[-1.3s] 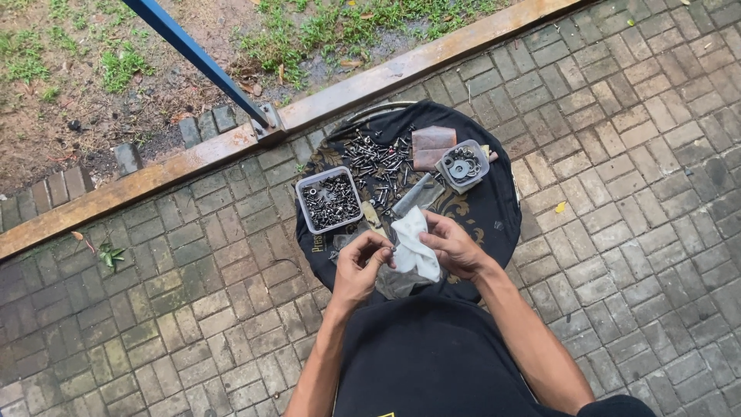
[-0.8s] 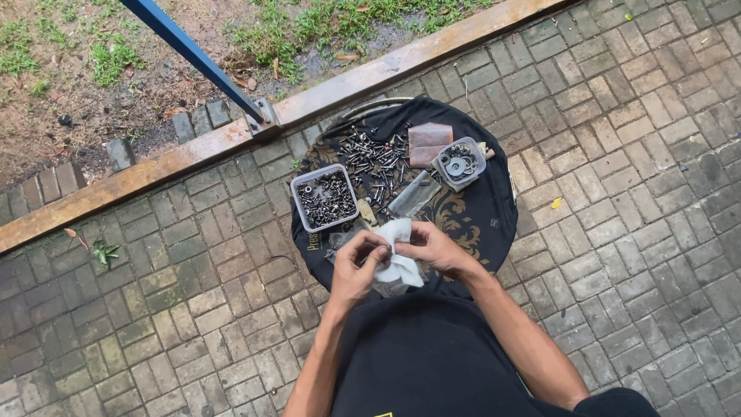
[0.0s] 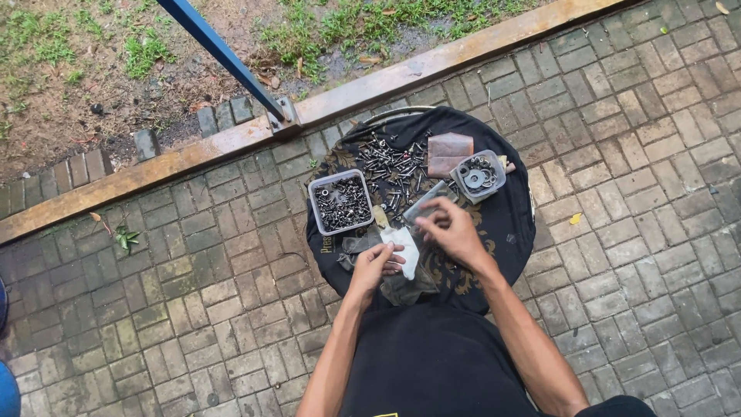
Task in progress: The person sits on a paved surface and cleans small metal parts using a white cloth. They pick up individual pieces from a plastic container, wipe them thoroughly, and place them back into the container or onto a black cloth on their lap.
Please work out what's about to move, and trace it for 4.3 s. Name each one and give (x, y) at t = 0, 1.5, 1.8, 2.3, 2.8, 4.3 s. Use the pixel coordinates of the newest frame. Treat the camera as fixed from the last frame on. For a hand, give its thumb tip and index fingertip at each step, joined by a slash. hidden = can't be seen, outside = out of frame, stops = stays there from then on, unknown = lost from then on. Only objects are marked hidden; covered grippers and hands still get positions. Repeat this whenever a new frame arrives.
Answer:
left hand: (393, 243)/(403, 248) (392, 192)/(392, 187) (350, 207)/(342, 203) (354, 207)/(349, 205) (360, 215)/(355, 214) (370, 240)/(373, 231)
right hand: (418, 222)/(419, 207) (441, 226)/(445, 228) (442, 226)/(445, 229) (443, 227)/(446, 229) (442, 226)/(443, 228) (445, 237)/(440, 229)

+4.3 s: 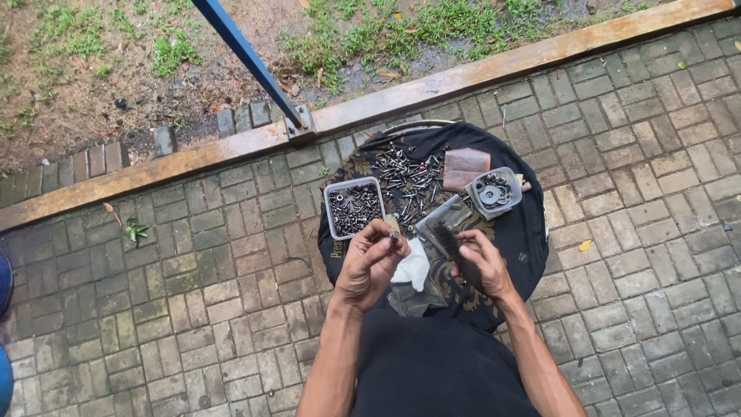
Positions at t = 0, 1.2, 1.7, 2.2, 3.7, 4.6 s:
dark wire brush: (456, 254) (473, 297) (467, 248) (473, 265) (496, 312) (496, 239)
small metal bolt: (394, 236) (428, 270) (430, 268) (429, 258) (442, 304) (451, 314)
left hand: (389, 242)/(391, 234) (427, 267)/(427, 265) (431, 268)/(432, 265) (428, 260)/(428, 257) (446, 290)/(448, 297) (451, 307)/(448, 308)
right hand: (461, 248)/(455, 240) (457, 273)/(464, 271) (460, 217)/(461, 223) (469, 234)/(462, 252) (460, 324)/(463, 317) (485, 224)/(473, 210)

